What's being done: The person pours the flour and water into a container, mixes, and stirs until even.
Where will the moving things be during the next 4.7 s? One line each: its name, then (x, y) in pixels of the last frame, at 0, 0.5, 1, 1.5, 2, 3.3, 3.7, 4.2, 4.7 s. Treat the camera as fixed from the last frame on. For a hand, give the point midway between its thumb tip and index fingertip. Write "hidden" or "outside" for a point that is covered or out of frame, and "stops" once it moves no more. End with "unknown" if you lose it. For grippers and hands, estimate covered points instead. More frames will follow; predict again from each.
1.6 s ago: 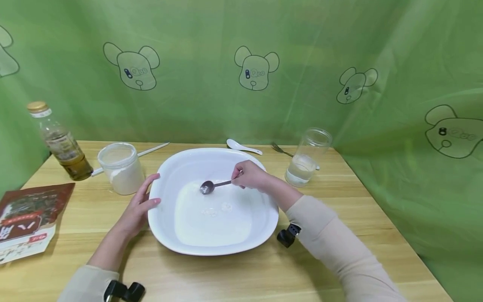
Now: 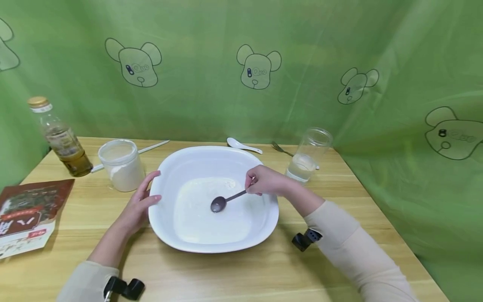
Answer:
dark brown long-handled spoon: (231, 198) (231, 179) (211, 199) (242, 189) (211, 186) (206, 198) (218, 216) (231, 184) (207, 209)
right hand: (259, 190) (255, 176) (241, 193) (266, 183) (238, 185) (235, 193) (249, 204) (258, 180) (239, 201)

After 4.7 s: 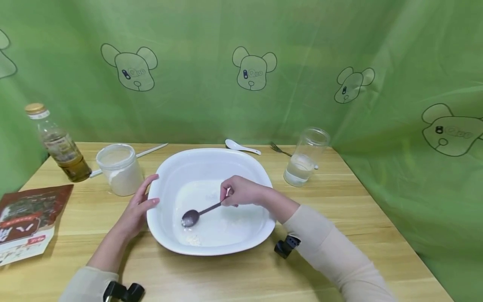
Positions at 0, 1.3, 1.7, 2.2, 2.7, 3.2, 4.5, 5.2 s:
dark brown long-handled spoon: (205, 211) (207, 203) (233, 223) (236, 188) (208, 208) (244, 195) (246, 192) (206, 195)
right hand: (236, 202) (238, 197) (263, 208) (262, 182) (239, 200) (269, 188) (272, 185) (234, 193)

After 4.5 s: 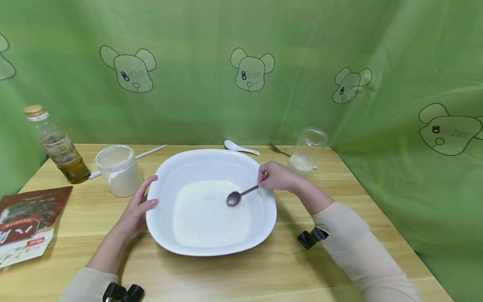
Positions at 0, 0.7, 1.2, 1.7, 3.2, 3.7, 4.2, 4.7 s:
dark brown long-handled spoon: (245, 192) (205, 196) (231, 220) (238, 184) (238, 186) (208, 208) (254, 212) (241, 182)
right hand: (271, 185) (233, 193) (260, 205) (261, 179) (261, 183) (238, 200) (278, 199) (262, 179)

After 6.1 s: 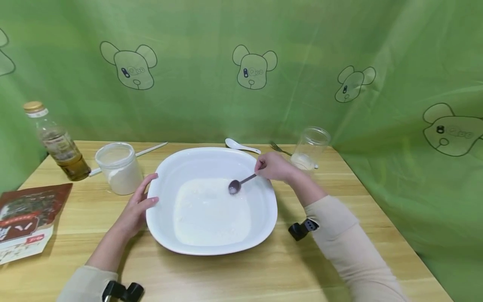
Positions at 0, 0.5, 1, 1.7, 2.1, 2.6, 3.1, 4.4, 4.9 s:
dark brown long-handled spoon: (244, 180) (203, 196) (240, 217) (220, 201) (243, 207) (221, 188) (225, 222) (201, 206) (241, 214)
right hand: (267, 173) (232, 191) (267, 202) (248, 193) (268, 196) (248, 184) (255, 208) (231, 198) (268, 202)

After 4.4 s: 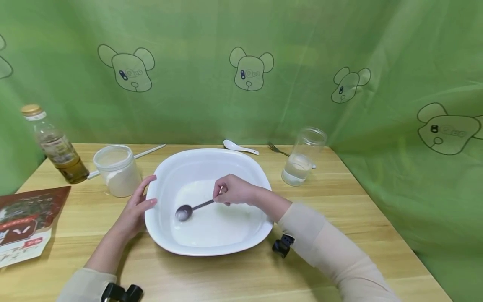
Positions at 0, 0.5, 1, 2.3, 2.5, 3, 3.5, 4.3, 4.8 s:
dark brown long-handled spoon: (199, 206) (239, 214) (227, 188) (226, 179) (210, 185) (223, 223) (254, 200) (215, 187) (232, 219)
right hand: (229, 199) (266, 202) (253, 183) (250, 178) (235, 184) (252, 209) (278, 186) (244, 183) (261, 204)

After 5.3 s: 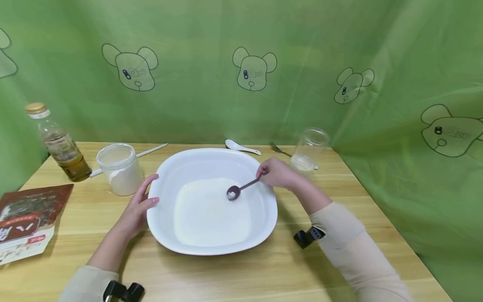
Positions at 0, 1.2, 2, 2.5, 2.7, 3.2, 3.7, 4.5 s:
dark brown long-handled spoon: (244, 186) (240, 195) (213, 202) (240, 184) (225, 181) (206, 209) (252, 204) (205, 194)
right hand: (271, 180) (266, 189) (243, 194) (266, 179) (252, 178) (239, 200) (278, 193) (234, 191)

